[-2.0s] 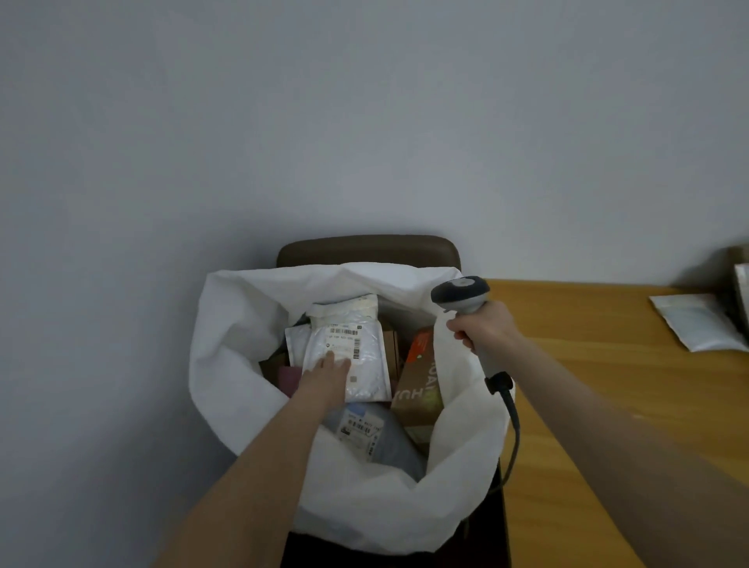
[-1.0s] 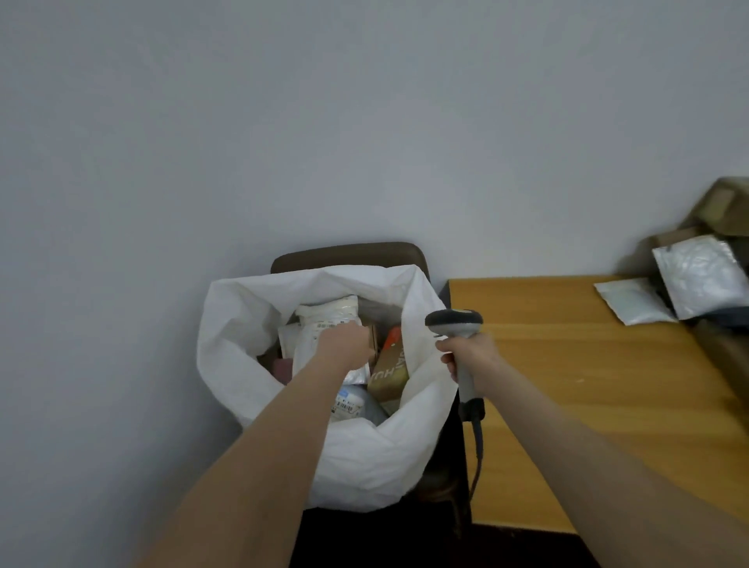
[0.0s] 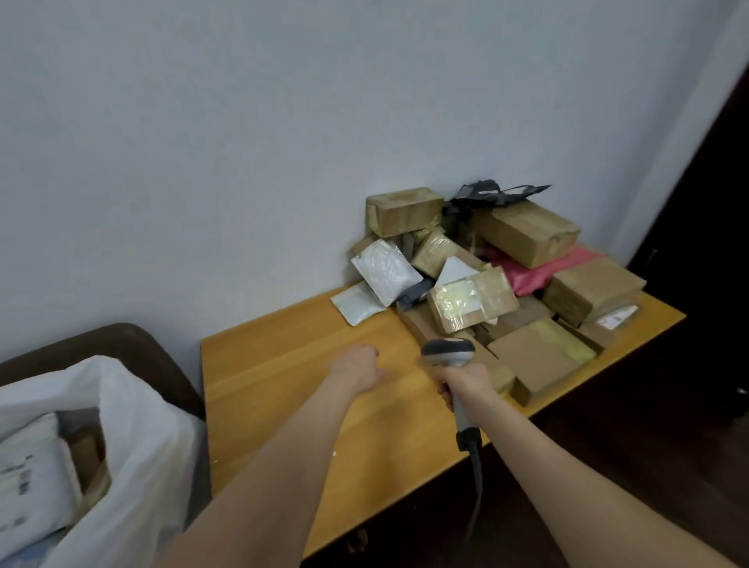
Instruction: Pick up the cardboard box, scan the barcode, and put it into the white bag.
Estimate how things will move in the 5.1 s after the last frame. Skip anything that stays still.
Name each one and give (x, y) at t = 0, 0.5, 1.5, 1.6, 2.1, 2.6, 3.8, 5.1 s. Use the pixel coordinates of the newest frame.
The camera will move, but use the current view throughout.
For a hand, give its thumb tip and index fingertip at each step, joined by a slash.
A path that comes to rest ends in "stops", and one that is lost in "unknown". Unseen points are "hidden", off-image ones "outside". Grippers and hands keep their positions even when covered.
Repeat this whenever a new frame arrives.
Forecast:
gray corded barcode scanner: (452, 367) (525, 295) (508, 244) (509, 245) (490, 252) (458, 253) (436, 298) (299, 299)
flat cardboard box with red-stamped label: (473, 300) (473, 300) (457, 277) (455, 278) (437, 292) (409, 310) (383, 328) (250, 316)
left hand: (385, 367)/(375, 347) (451, 327)/(433, 322) (415, 285)/(410, 278) (416, 292)/(407, 279) (410, 316)/(387, 315) (386, 306)/(378, 308) (369, 341)/(354, 345) (224, 346)/(217, 359)
right hand: (434, 381)/(439, 383) (509, 309)/(511, 311) (495, 245)/(497, 251) (494, 241)/(498, 250) (467, 253)/(475, 262) (439, 269)/(443, 267) (425, 312)/(427, 318) (283, 316)/(286, 322)

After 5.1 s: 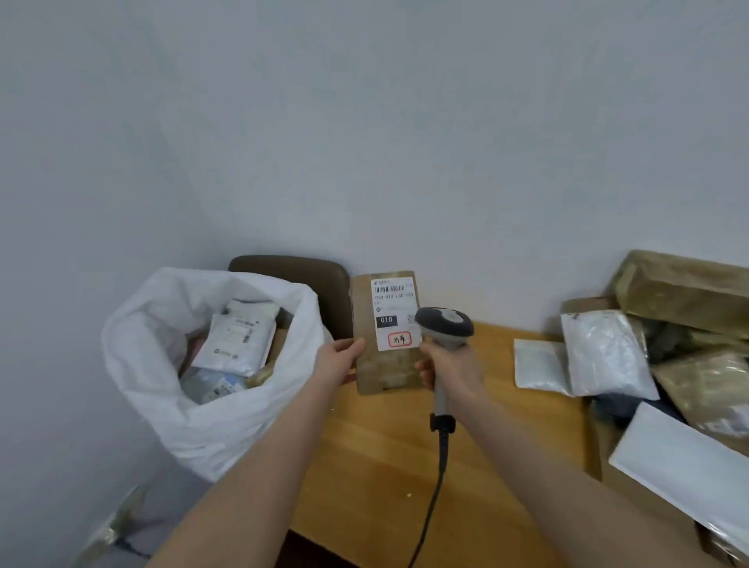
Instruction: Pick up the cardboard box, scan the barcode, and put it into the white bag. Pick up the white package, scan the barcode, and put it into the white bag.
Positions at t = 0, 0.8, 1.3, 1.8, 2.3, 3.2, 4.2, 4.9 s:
gray corded barcode scanner: (444, 342) (328, 314) (341, 317) (473, 344) (675, 374) (707, 392) (528, 347) (504, 356)
flat cardboard box with red-stamped label: (387, 331) (268, 328) stops
shiny white package with red markings: (607, 354) (607, 354) (607, 354) (607, 354) (598, 352) (618, 386) (482, 338) (462, 347)
left hand: (363, 339)/(357, 344) (250, 320)/(248, 324) (253, 304)/(251, 303) (412, 314)/(413, 311) (588, 339)/(551, 319) (595, 363)/(597, 370) (463, 332)/(464, 327) (446, 340)/(445, 335)
right hand: (418, 348)/(417, 356) (315, 321)/(313, 324) (326, 319)/(326, 324) (455, 345)/(453, 349) (645, 370)/(642, 377) (671, 368)/(672, 387) (505, 347)/(503, 353) (480, 362)/(477, 365)

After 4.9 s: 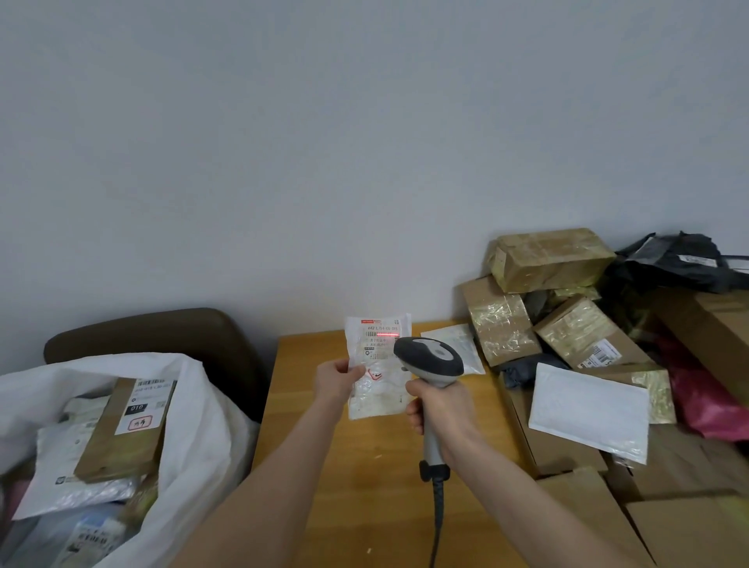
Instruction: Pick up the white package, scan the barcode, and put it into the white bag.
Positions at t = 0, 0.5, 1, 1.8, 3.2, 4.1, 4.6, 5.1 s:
gray corded barcode scanner: (431, 378) (368, 368) (153, 399) (179, 380) (506, 360) (317, 469) (374, 525) outside
shiny white package with red markings: (379, 365) (323, 367) (98, 438) (53, 438) hidden (63, 438) stops
small square white package: (459, 348) (459, 348) (459, 348) (459, 348) (443, 363) (297, 380) (285, 424) (221, 504)
left hand: (363, 369)/(360, 364) (305, 370)/(304, 370) (27, 458)/(36, 454) (89, 390)/(79, 374) (443, 376)/(450, 363) (269, 391)/(271, 383) (252, 448)/(255, 434) (184, 552)/(186, 538)
right hand: (409, 393)/(407, 398) (343, 382)/(345, 383) (130, 419)/(131, 424) (159, 396)/(160, 399) (487, 362)/(483, 371) (293, 467)/(291, 474) (340, 519)/(344, 523) outside

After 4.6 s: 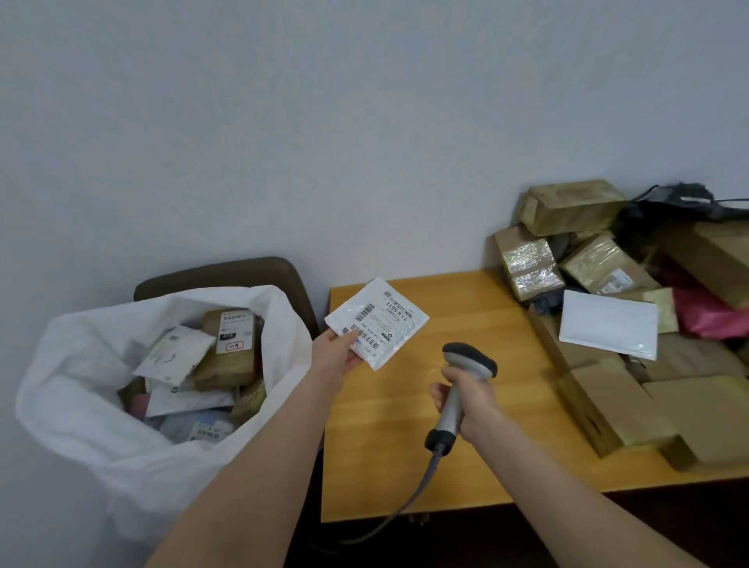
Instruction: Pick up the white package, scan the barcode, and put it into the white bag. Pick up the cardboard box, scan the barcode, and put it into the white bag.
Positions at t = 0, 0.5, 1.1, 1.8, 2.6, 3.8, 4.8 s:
gray corded barcode scanner: (465, 376) (445, 415) (445, 362) (405, 434) (404, 438) (321, 325) (714, 392)
small square white package: (377, 322) (340, 372) (384, 351) (342, 343) (330, 351) (230, 411) (230, 411)
left hand: (358, 335)/(356, 328) (324, 399)/(321, 392) (360, 367)/(363, 369) (332, 372)/(327, 368) (324, 384)/(319, 380) (263, 325)/(264, 315) (583, 368)/(577, 351)
right hand: (438, 375)/(440, 378) (414, 415)/(420, 427) (418, 390)/(430, 387) (383, 457)/(383, 466) (387, 468)/(392, 478) (302, 334)/(302, 337) (682, 394)/(686, 400)

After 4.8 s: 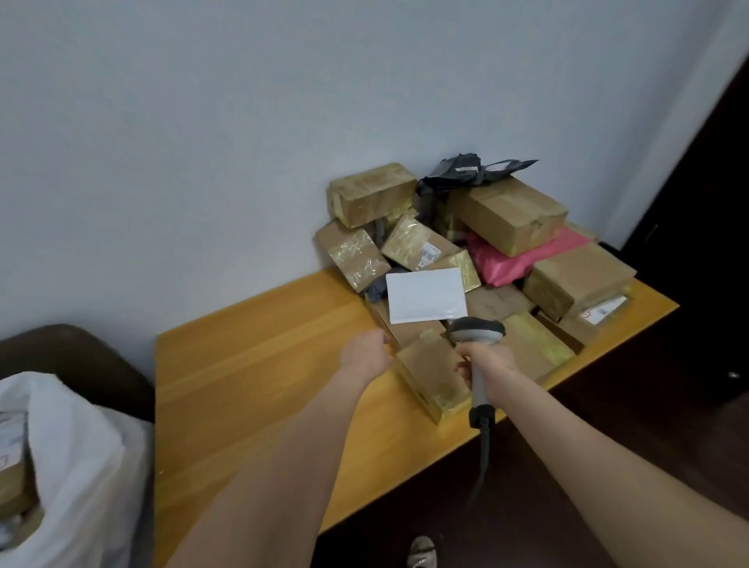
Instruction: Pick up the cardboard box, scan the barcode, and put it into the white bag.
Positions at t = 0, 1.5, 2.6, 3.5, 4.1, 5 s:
gray corded barcode scanner: (477, 345) (422, 315) (389, 322) (384, 338) (377, 332) (7, 419)
small taped cardboard box with blue-marked label: (435, 374) (361, 325) (319, 329) (316, 342) (305, 345) outside
left hand: (389, 354)/(386, 337) (340, 341)/(342, 327) (313, 346)/(290, 341) (314, 358)/(290, 353) (303, 360)/(278, 358) outside
right hand: (457, 355)/(461, 359) (388, 311)/(394, 321) (369, 337)/(371, 343) (364, 359)/(363, 364) (356, 352)/(355, 352) outside

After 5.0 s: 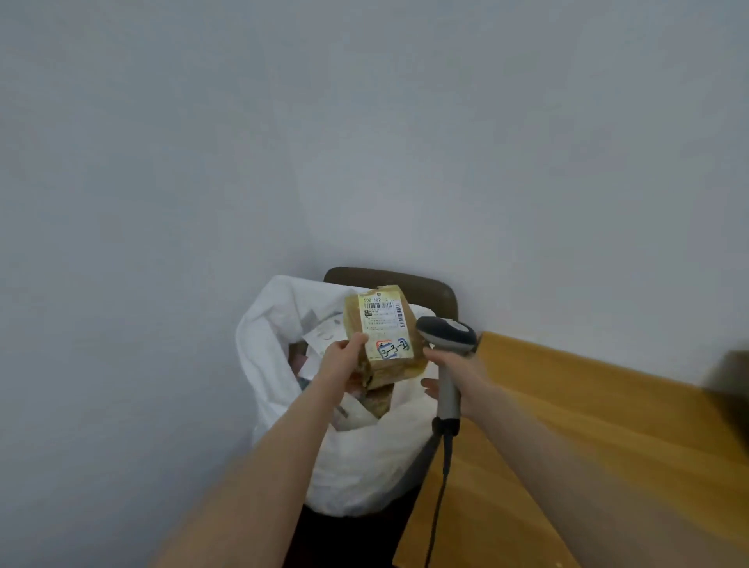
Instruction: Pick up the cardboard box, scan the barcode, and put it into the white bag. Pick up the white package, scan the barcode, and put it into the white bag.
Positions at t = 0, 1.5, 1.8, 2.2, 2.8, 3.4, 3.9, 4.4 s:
gray corded barcode scanner: (447, 349) (536, 451) outside outside outside outside outside outside
small taped cardboard box with blue-marked label: (384, 335) (292, 359) stops
left hand: (364, 335)/(361, 347) (464, 387)/(469, 369) (583, 497)/(595, 463) outside outside outside outside outside
right hand: (419, 352)/(432, 353) (507, 434)/(503, 450) outside outside outside outside outside outside

